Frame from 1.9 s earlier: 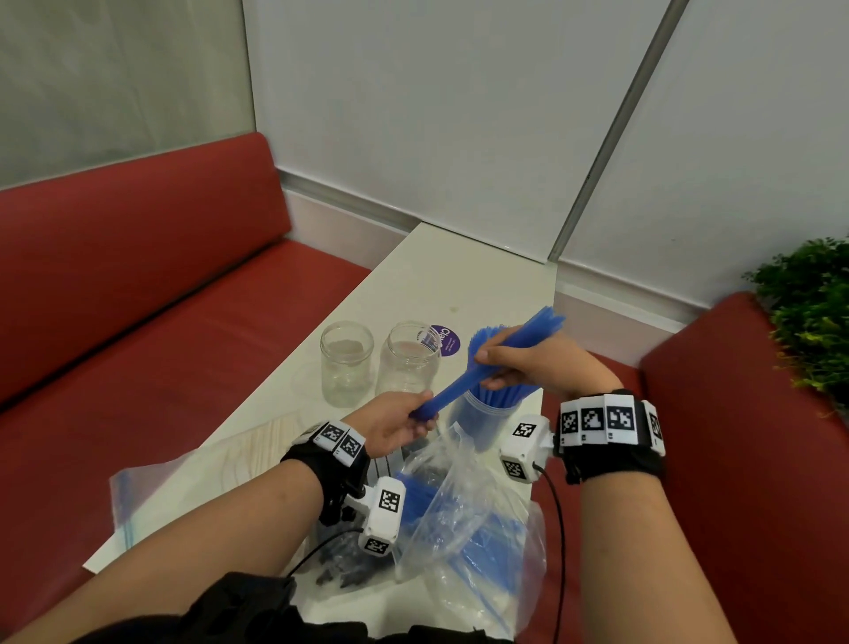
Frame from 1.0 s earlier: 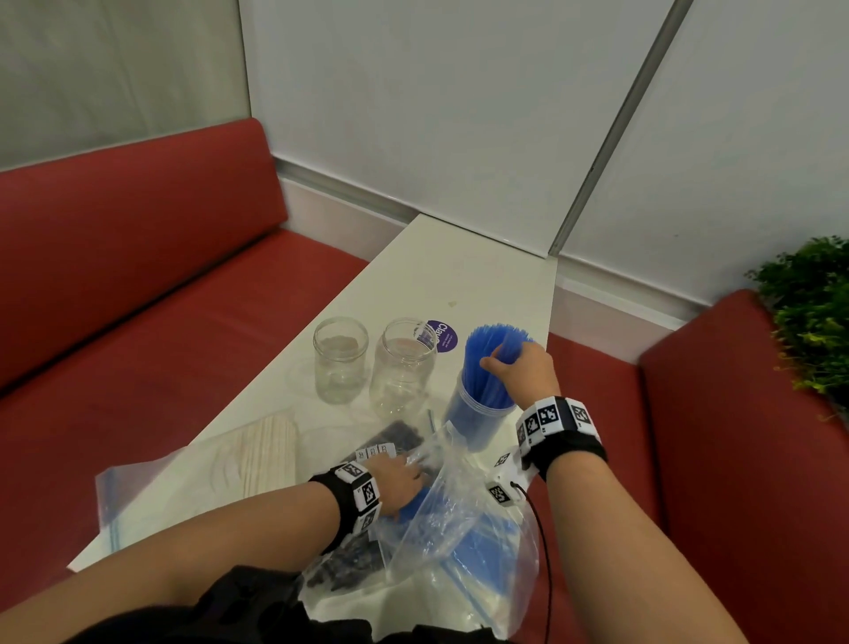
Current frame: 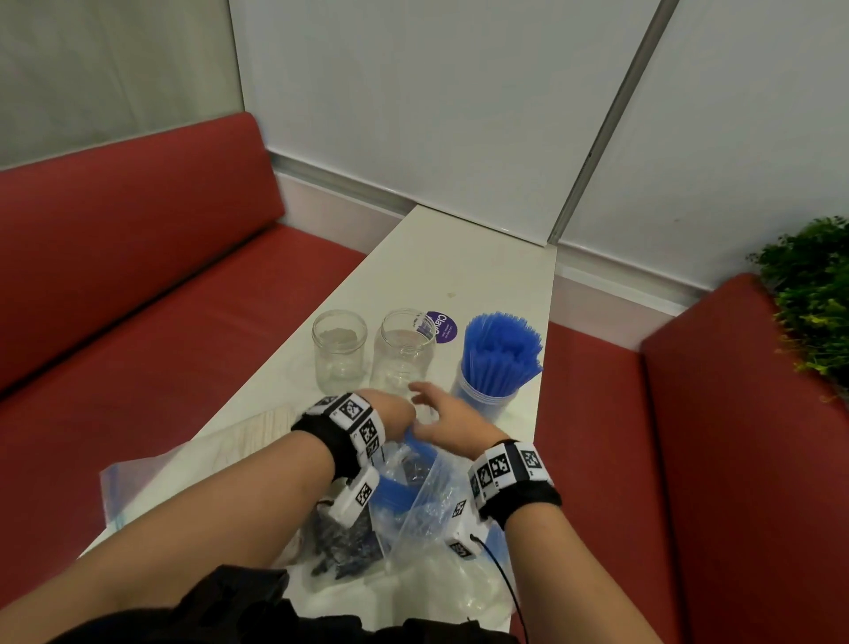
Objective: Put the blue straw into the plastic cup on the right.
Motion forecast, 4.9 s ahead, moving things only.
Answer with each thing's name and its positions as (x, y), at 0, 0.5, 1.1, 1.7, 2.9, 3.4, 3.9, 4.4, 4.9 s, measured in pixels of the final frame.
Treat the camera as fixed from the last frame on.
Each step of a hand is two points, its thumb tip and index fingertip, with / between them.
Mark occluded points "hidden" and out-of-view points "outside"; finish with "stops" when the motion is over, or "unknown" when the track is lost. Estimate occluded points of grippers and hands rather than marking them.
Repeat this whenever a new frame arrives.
bunch of blue straws: (419, 449) (433, 410) (490, 303) (492, 348) hidden hidden hidden hidden hidden
bunch of blue straws: hidden hidden hidden hidden hidden (418, 464) (434, 408) (503, 308) (489, 326)
clear crinkled plastic bag: (435, 518) (465, 527) stops
left hand: (406, 430)/(401, 427) (500, 325)/(465, 343) (448, 332)/(466, 364) (435, 367)/(438, 391) (407, 470)/(400, 474) (403, 447)/(398, 441) (466, 366)/(430, 361) (444, 307)/(459, 349) (436, 356)/(433, 369)
right hand: (409, 431)/(406, 389) (401, 365)/(415, 388) (470, 251)/(481, 307) (487, 339)/(486, 342) (464, 351)/(477, 315) (484, 353)/(481, 313) (399, 380)/(407, 394) (477, 262)/(490, 312) (457, 313)/(466, 335)

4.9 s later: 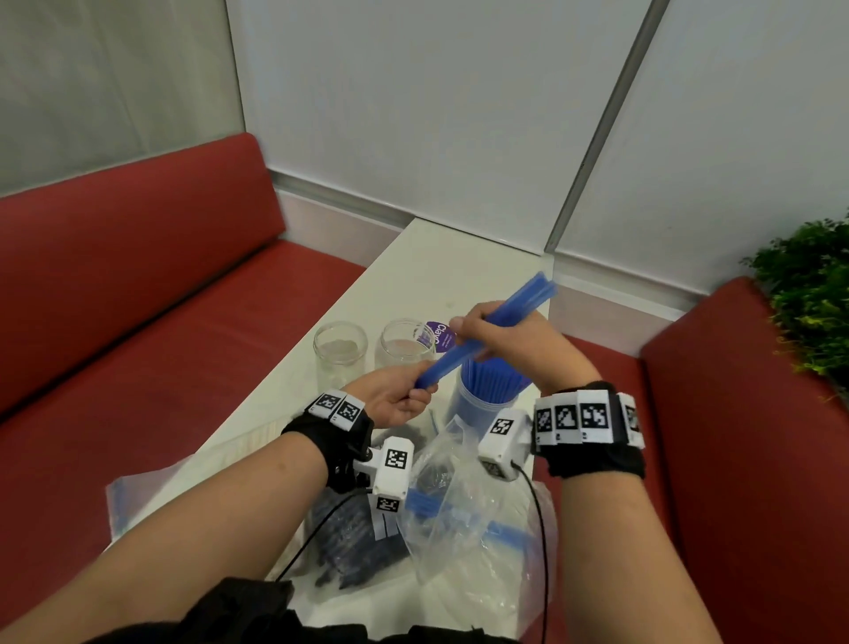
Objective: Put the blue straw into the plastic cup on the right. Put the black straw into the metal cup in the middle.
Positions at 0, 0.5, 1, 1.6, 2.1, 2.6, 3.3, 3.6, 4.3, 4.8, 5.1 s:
bunch of blue straws: (486, 332) (506, 347) (496, 364) hidden hidden hidden hidden hidden hidden hidden hidden
bunch of blue straws: hidden hidden hidden (412, 449) (416, 367) (510, 297) (517, 343) (504, 359) hidden hidden hidden
clear crinkled plastic bag: (478, 528) (478, 528) (478, 528) (478, 528) (478, 528) (478, 528) (478, 528) (478, 528) (478, 528) (460, 525) (463, 494)
left hand: (435, 363)/(432, 376) (435, 466)/(436, 470) (420, 491)/(423, 488) (381, 420)/(371, 423) (483, 306)/(458, 316) (443, 329)/(463, 379) (457, 408)/(478, 399) (455, 412)/(479, 394) (448, 410)/(482, 394) (484, 454)/(442, 464) (463, 422)/(460, 437)
right hand: (453, 320)/(462, 341) (500, 331)/(505, 334) (485, 354)/(493, 359) (474, 344)/(481, 312) (383, 339)/(395, 373) (493, 245)/(494, 294) (508, 322)/(515, 335) (487, 351)/(495, 358) (490, 337)/(508, 302) (495, 399)/(486, 402) (505, 424)/(515, 431)

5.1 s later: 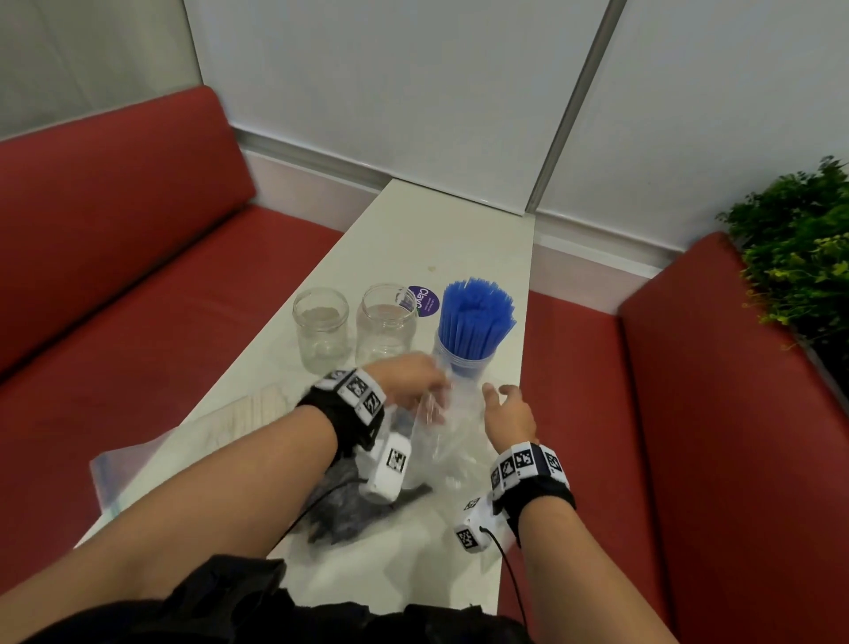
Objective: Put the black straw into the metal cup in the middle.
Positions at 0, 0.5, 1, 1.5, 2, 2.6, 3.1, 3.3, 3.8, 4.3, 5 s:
clear crinkled plastic bag: (448, 449) (363, 291) (276, 214) (194, 214) (164, 219) (249, 249) (244, 285) (228, 359) (181, 315) (322, 330) (453, 505)
left hand: (448, 382)/(445, 396) (331, 197)/(347, 211) (289, 211)/(298, 233) (307, 96)/(294, 145) (345, 210)/(350, 197) (341, 249)/(367, 273) (310, 279)/(322, 264) (280, 300)/(286, 299) (358, 249)/(387, 241) (400, 299)/(357, 274) (440, 474)/(435, 491)
right hand: (489, 383)/(499, 389) (448, 315)/(439, 328) (508, 289)/(482, 304) (422, 278)/(466, 269) (472, 257)/(443, 275) (496, 303)/(482, 297) (473, 357)/(470, 353) (484, 399)/(466, 393) (395, 358)/(392, 349) (439, 326)/(432, 308) (419, 500)/(448, 456)

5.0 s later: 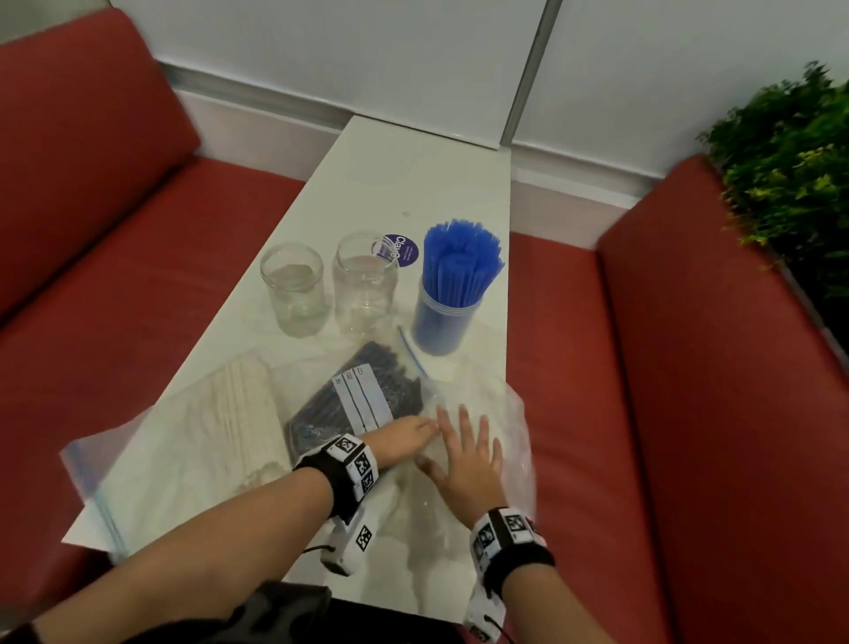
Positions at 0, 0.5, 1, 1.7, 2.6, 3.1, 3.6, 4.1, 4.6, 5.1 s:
clear crinkled plastic bag: (464, 465) (490, 476) (493, 538) (263, 460) stops
zip bag of black straws: (358, 402) (358, 402) (359, 417) (377, 373) (326, 329) (305, 373) (313, 372) (311, 351) (314, 362) (284, 349)
left hand: (437, 426)/(434, 442) (420, 447)/(433, 433) (415, 451)/(424, 440) (349, 315)/(355, 324) (295, 262)/(292, 296) (318, 323)/(323, 336) (336, 326)/(328, 333) (258, 327)/(241, 313) (308, 359)/(293, 389) (243, 378)/(264, 363)
right hand: (419, 453)/(444, 407) (434, 486)/(480, 445) (437, 488)/(487, 445) (407, 464)/(415, 426) (324, 304)/(323, 308) (327, 294)/(331, 316) (341, 311)/(334, 318) (377, 337)/(360, 335) (368, 349)/(373, 347) (334, 339)/(318, 306)

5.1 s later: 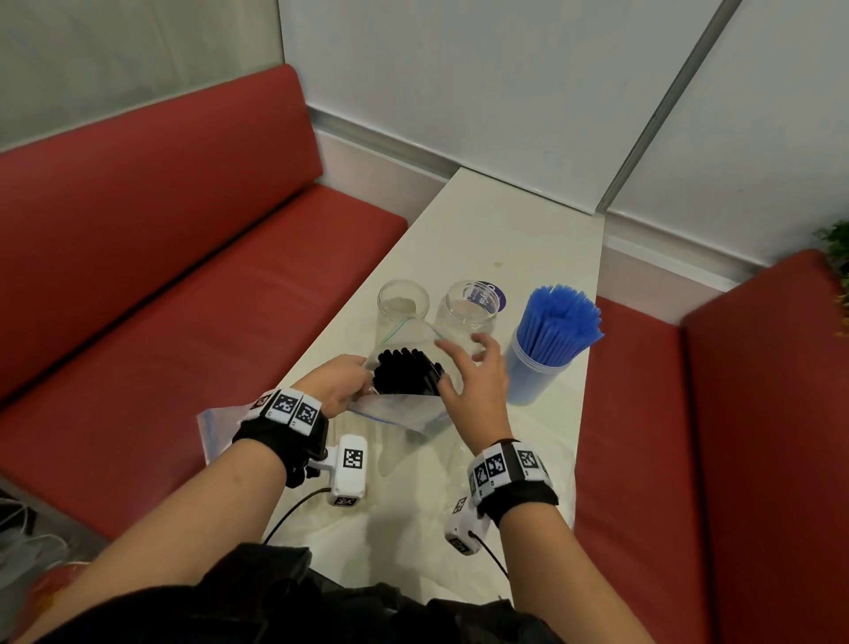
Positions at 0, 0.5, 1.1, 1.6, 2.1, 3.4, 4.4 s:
zip bag of black straws: (405, 377) (402, 378) (402, 399) (398, 391) (405, 390) stops
bunch of black straws: hidden hidden hidden (427, 393) (427, 365) (483, 285) (463, 321)
left hand: (358, 393)/(379, 383) (377, 344)/(387, 362) (381, 359)/(385, 364) (390, 346)/(394, 360) (375, 332)/(391, 359) (376, 334)/(384, 351) (384, 338)/(392, 357)
right hand: (445, 376)/(436, 345) (418, 389)/(408, 395) (401, 423)/(405, 381) (406, 401)/(406, 387) (415, 367)/(414, 355) (480, 265)/(492, 259) (406, 408)/(406, 373)

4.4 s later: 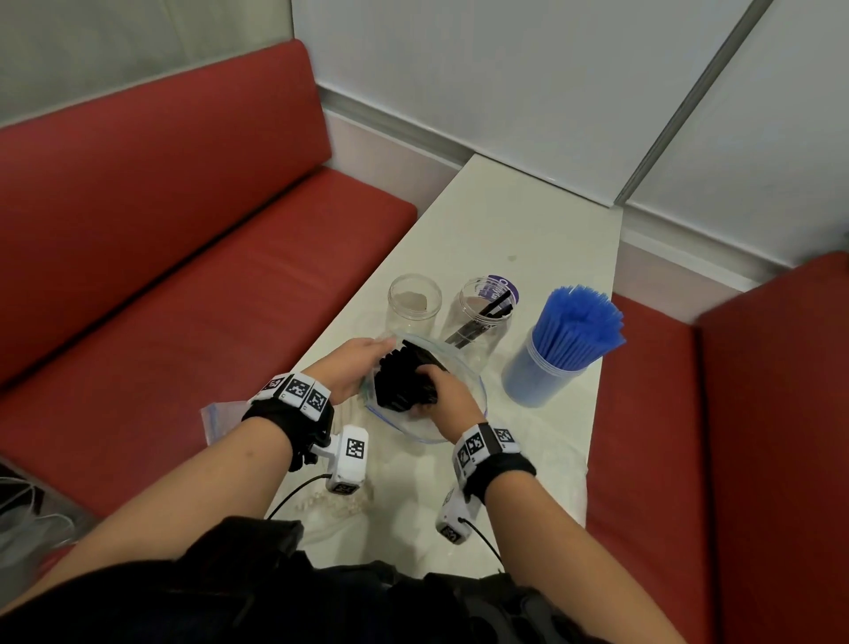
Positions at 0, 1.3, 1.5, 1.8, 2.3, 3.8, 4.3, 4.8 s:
bunch of black straws: (422, 378) (515, 270) (495, 294) (480, 318) (480, 318) (480, 318) (480, 318) hidden
bunch of black straws: hidden hidden hidden hidden hidden (415, 379) (413, 366) (448, 306)
right hand: (417, 410)/(417, 373) (515, 254)/(523, 250) (496, 271)/(514, 262) (491, 295)/(508, 273) (430, 381)/(425, 356) (410, 393)/(406, 383) (408, 375)/(399, 369) (443, 292)/(446, 280)

